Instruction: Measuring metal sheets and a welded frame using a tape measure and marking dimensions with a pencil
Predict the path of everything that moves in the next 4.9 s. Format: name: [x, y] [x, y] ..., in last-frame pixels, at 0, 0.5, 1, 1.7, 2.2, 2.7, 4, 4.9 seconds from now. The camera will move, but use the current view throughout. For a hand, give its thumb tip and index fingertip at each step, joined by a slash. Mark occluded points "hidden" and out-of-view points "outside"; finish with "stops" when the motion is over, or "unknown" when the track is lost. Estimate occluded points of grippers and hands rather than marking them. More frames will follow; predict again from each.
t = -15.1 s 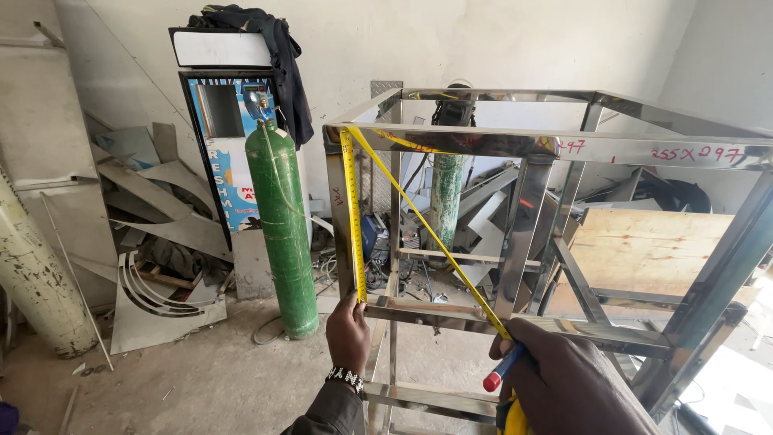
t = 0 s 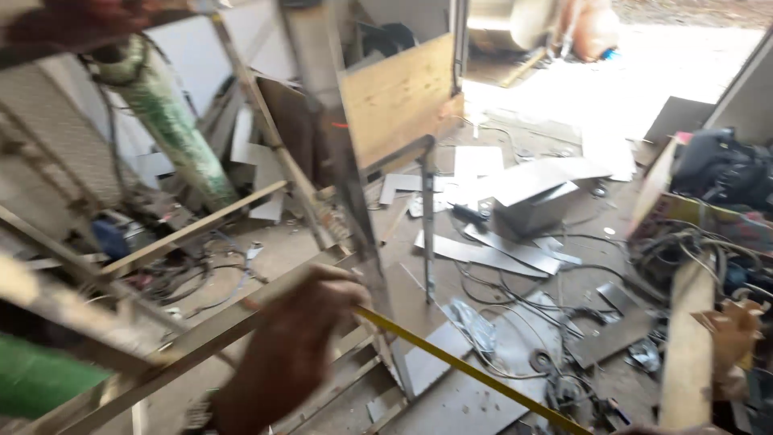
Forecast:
yellow tape measure: [483, 377] [614, 256] [592, 124] [591, 90] [587, 97] [524, 120] [547, 157] [558, 164]
blue pencil with red end: hidden [679, 354] [635, 191] [608, 93] [599, 108] [526, 131] [508, 170] [530, 183]
left hand: [337, 306]/[355, 303] [571, 155]/[576, 154] [572, 87]/[575, 91] [604, 48]/[605, 48] [621, 90]/[620, 98] [570, 121]/[573, 125] [536, 180]/[551, 181] [536, 184]/[547, 188]

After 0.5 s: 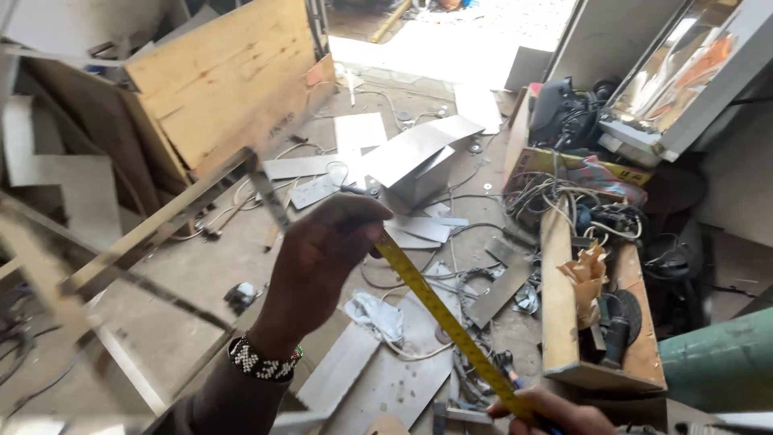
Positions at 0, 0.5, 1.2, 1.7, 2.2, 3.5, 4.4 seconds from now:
yellow tape measure: [465, 342] [435, 113] [439, 55] [441, 57] [385, 85] [421, 117] [432, 123]
blue pencil with red end: [550, 427] [490, 191] [457, 56] [455, 69] [390, 98] [383, 140] [408, 149]
left hand: [378, 229]/[388, 221] [407, 63]/[413, 68] outside [472, 46]/[473, 55] [432, 81]/[436, 85] [414, 144]/[427, 143] [415, 147]/[426, 151]

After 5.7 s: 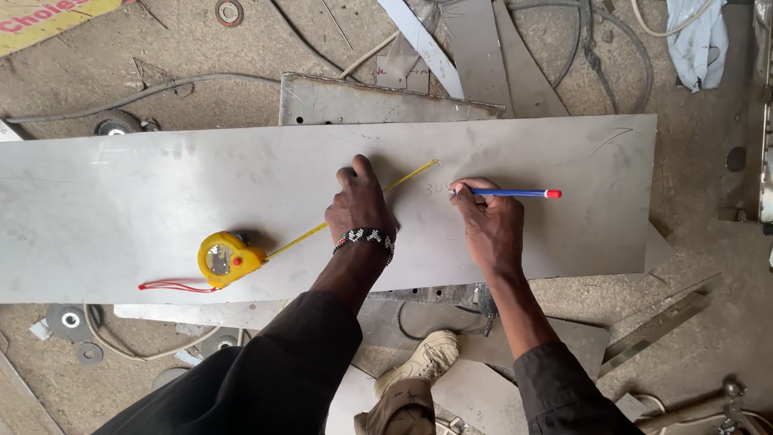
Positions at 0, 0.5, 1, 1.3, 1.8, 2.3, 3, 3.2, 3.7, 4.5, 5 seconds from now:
yellow tape measure: [227, 259] [233, 256] [238, 255] [241, 256] [242, 256] [246, 259] [255, 267] [259, 272] [342, 223] [362, 241] [367, 254]
blue pencil with red end: [507, 192] [529, 191] [544, 187] [551, 188] [556, 190] [563, 202] [683, 295] [639, 283] [563, 235] [646, 281] [669, 281]
left hand: [376, 224]/[364, 180] [378, 223]/[368, 180] [384, 228]/[368, 178] [387, 230]/[368, 178] [391, 231]/[370, 179] [394, 232]/[371, 180] [405, 237]/[373, 189] [407, 238]/[377, 184] [465, 252]/[434, 210] [438, 274]/[471, 270] [438, 284]/[473, 262]
right hand: [460, 191]/[450, 189] [478, 186]/[468, 183] [497, 179]/[485, 178] [506, 183]/[495, 181] [509, 189]/[500, 185] [516, 193]/[507, 187] [690, 270]/[713, 258] [634, 233]/[633, 215] [553, 208]/[563, 194] [653, 273]/[669, 262] [681, 271]/[690, 270]

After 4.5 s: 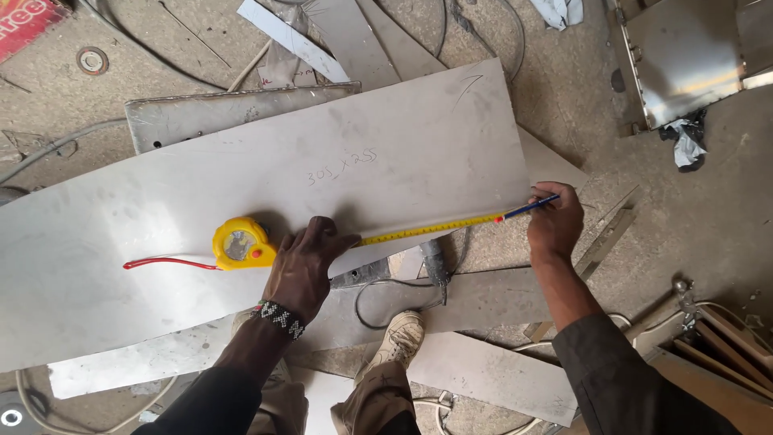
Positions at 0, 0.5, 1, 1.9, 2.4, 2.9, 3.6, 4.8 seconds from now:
yellow tape measure: [243, 244] [246, 254] [262, 256] [221, 284] [212, 282] [209, 282] [210, 280] [216, 278]
blue pencil with red end: [528, 208] [538, 201] [516, 204] [504, 210] [452, 219] [415, 218] [413, 220] [366, 187]
left hand: [322, 254]/[355, 242] [330, 264]/[357, 234] [346, 268]/[367, 237] [276, 301]/[304, 271] [284, 287]/[297, 274] [281, 282]/[295, 277] [281, 283]/[295, 277] [290, 275]/[294, 261]
right hand: [532, 199]/[540, 185] [543, 189]/[550, 186] [522, 193]/[527, 187] [508, 205]/[508, 196] [407, 232]/[398, 227] [377, 238]/[372, 240] [373, 237]/[367, 239] [322, 194]/[316, 193]

